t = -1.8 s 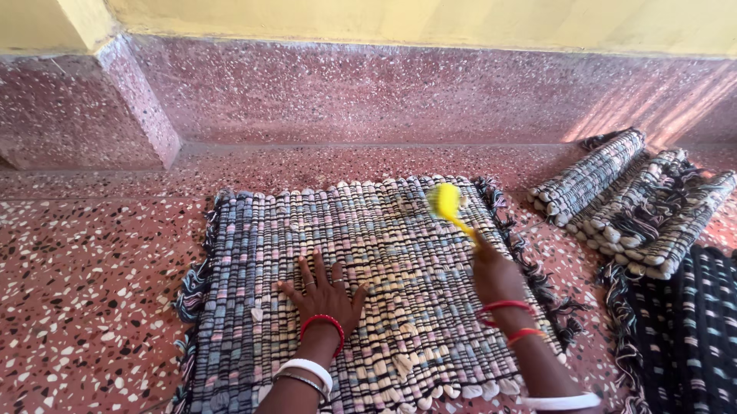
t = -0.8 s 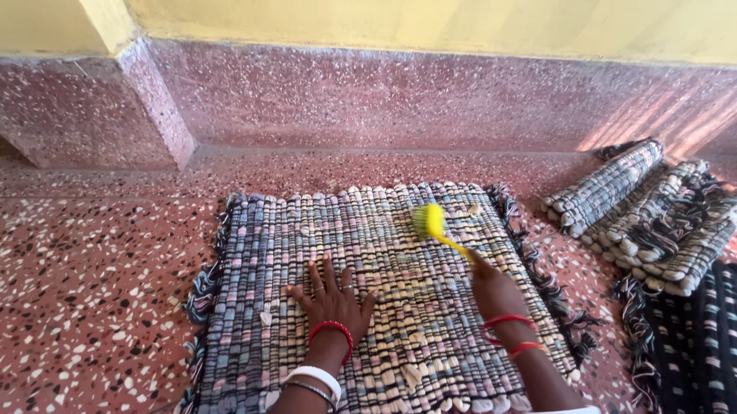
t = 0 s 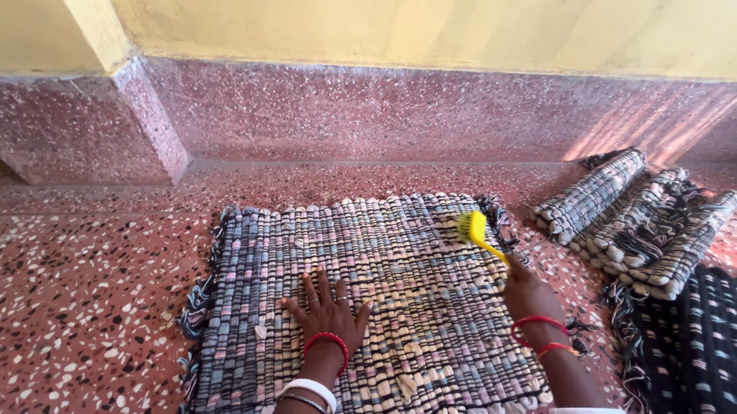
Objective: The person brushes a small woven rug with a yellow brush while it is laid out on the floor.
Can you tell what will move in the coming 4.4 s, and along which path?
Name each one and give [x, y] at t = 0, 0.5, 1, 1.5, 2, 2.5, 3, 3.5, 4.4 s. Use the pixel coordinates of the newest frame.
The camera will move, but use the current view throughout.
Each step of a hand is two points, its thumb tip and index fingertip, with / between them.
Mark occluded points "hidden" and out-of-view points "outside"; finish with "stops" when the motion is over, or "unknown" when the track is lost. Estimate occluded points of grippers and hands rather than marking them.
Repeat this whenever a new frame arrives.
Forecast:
yellow scrub brush: [480, 238] [425, 241] [388, 242] [460, 236] [468, 237] [421, 244] [394, 243] [461, 237] [392, 251]
small multicolored woven rug: [365, 306] [365, 306] [365, 306] [365, 306] [374, 300] [419, 289] stops
left hand: [365, 305]/[338, 281] [366, 305]/[338, 281] [375, 312]/[337, 280] [377, 338]/[334, 282] [385, 334]/[342, 274] [415, 316]/[380, 264] [377, 316]/[346, 273] [383, 321]/[346, 275] [384, 319]/[350, 273]
right hand: [510, 273]/[508, 256] [463, 278]/[459, 262] [425, 277]/[422, 261] [486, 268]/[483, 253] [497, 270]/[495, 254] [456, 277]/[450, 262] [427, 281]/[425, 264] [487, 272]/[487, 258] [434, 286]/[430, 267]

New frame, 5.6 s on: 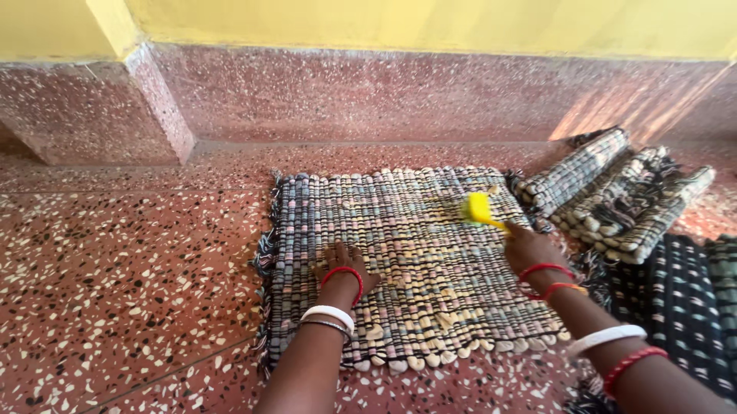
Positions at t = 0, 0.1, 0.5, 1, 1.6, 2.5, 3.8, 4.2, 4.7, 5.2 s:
yellow scrub brush: [484, 215] [450, 215] [466, 255] [404, 262] [423, 259] [515, 243] [444, 215] [490, 213] [443, 217] [410, 221]
left hand: [382, 277]/[353, 247] [389, 278]/[365, 250] [387, 281]/[365, 248] [387, 297]/[369, 272] [395, 293]/[377, 260] [418, 302]/[406, 262] [415, 278]/[391, 242] [408, 281]/[379, 243] [396, 286]/[371, 255] [395, 282]/[373, 253]
right hand: [509, 234]/[504, 224] [481, 238]/[475, 227] [511, 282]/[499, 265] [446, 292]/[438, 273] [459, 291]/[451, 271] [544, 268]/[544, 246] [452, 261]/[455, 234] [504, 239]/[504, 223] [479, 242]/[469, 227] [420, 263]/[419, 243]

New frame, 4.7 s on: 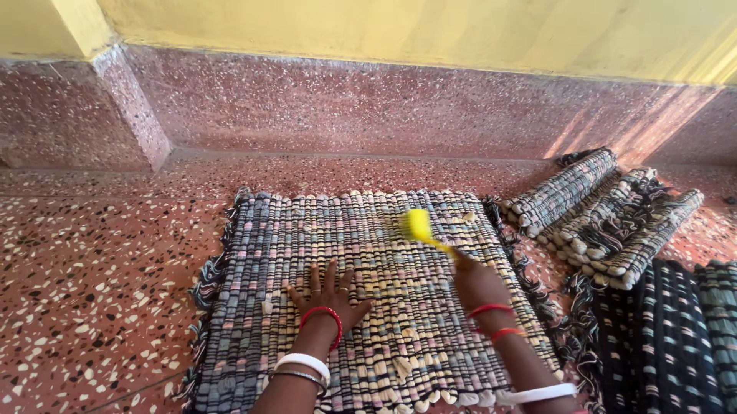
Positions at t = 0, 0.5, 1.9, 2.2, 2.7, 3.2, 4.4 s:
yellow scrub brush: [424, 235] [389, 238] [371, 245] [457, 228] [375, 239] [425, 237] [462, 236]
left hand: [372, 307]/[348, 273] [371, 302]/[350, 270] [371, 285]/[355, 259] [371, 281]/[355, 255] [373, 284]/[354, 258] stops
right hand: [460, 262]/[451, 246] [398, 283]/[398, 261] [399, 282]/[395, 266] [482, 258]/[479, 246] [405, 273]/[400, 257] [441, 268]/[440, 250] [484, 263]/[485, 250]

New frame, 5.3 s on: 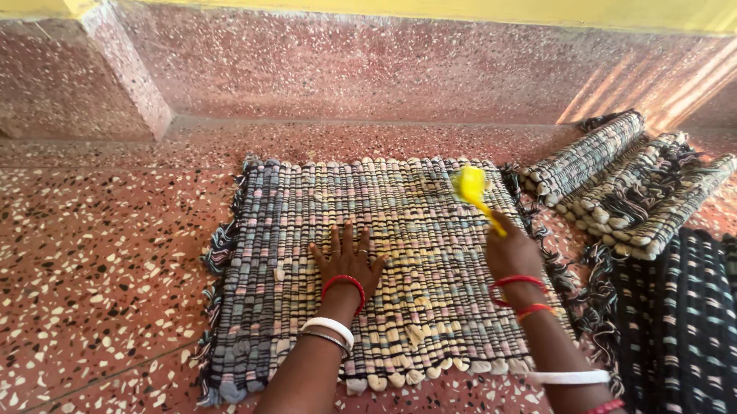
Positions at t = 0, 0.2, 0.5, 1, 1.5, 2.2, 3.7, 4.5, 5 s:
yellow scrub brush: [476, 197] [401, 199] [470, 204] [407, 210] [397, 206] [398, 206] [397, 211] [403, 212] [413, 198]
small multicolored woven rug: [375, 262] [375, 262] [375, 262] [375, 262] [375, 262] [375, 262] [375, 262] [341, 255] [338, 256]
left hand: [382, 257]/[365, 229] [383, 257]/[365, 229] [382, 257]/[365, 229] [383, 259]/[365, 231] [384, 260]/[365, 231] [385, 260]/[364, 228] [383, 262]/[363, 231] [342, 252]/[322, 223] [363, 258]/[348, 230]
right hand: [492, 226]/[493, 213] [430, 235]/[428, 219] [497, 232]/[496, 220] [439, 244]/[436, 230] [426, 239]/[424, 224] [423, 241]/[420, 225] [430, 245]/[428, 229] [436, 242]/[430, 228] [437, 234]/[436, 220]

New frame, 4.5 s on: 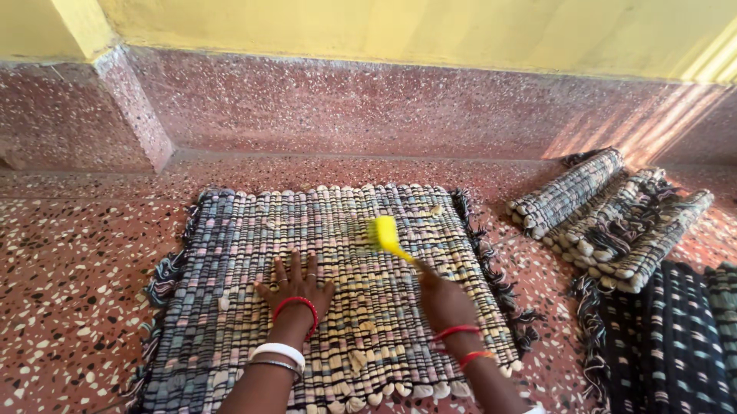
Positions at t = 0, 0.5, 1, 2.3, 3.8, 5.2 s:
yellow scrub brush: [391, 244] [400, 230] [464, 236] [469, 236] [439, 231] [412, 236]
small multicolored woven rug: [328, 287] [326, 288] [326, 288] [326, 288] [326, 288] [316, 261]
left hand: [331, 283]/[312, 254] [352, 290]/[337, 262] [361, 294]/[338, 262] [363, 292]/[338, 260] [370, 303]/[335, 260] [359, 302]/[334, 253]
right hand: [423, 274]/[418, 260] [424, 265]/[423, 252] [485, 266]/[485, 250] [489, 268]/[489, 252] [460, 267]/[463, 252] [436, 272]/[434, 257]

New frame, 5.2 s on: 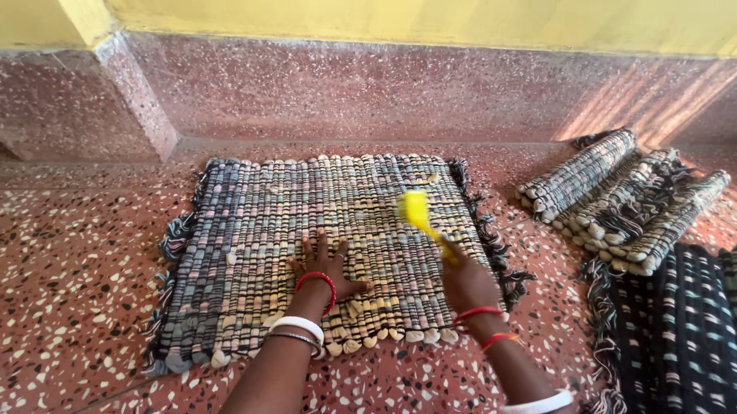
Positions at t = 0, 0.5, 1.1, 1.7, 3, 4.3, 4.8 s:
yellow scrub brush: [421, 221] [478, 222] [460, 222] [437, 225] [397, 233] [361, 222] [438, 213]
small multicolored woven rug: [326, 247] [327, 247] [324, 224] stops
left hand: [369, 288]/[343, 239] [372, 279]/[342, 241] [358, 255]/[335, 225] [350, 264]/[330, 239] stops
right hand: [446, 256]/[444, 242] [496, 254]/[497, 238] [490, 254]/[486, 239] [473, 259]/[466, 243] [433, 270]/[426, 251] [380, 260]/[377, 242] [458, 244]/[456, 227]

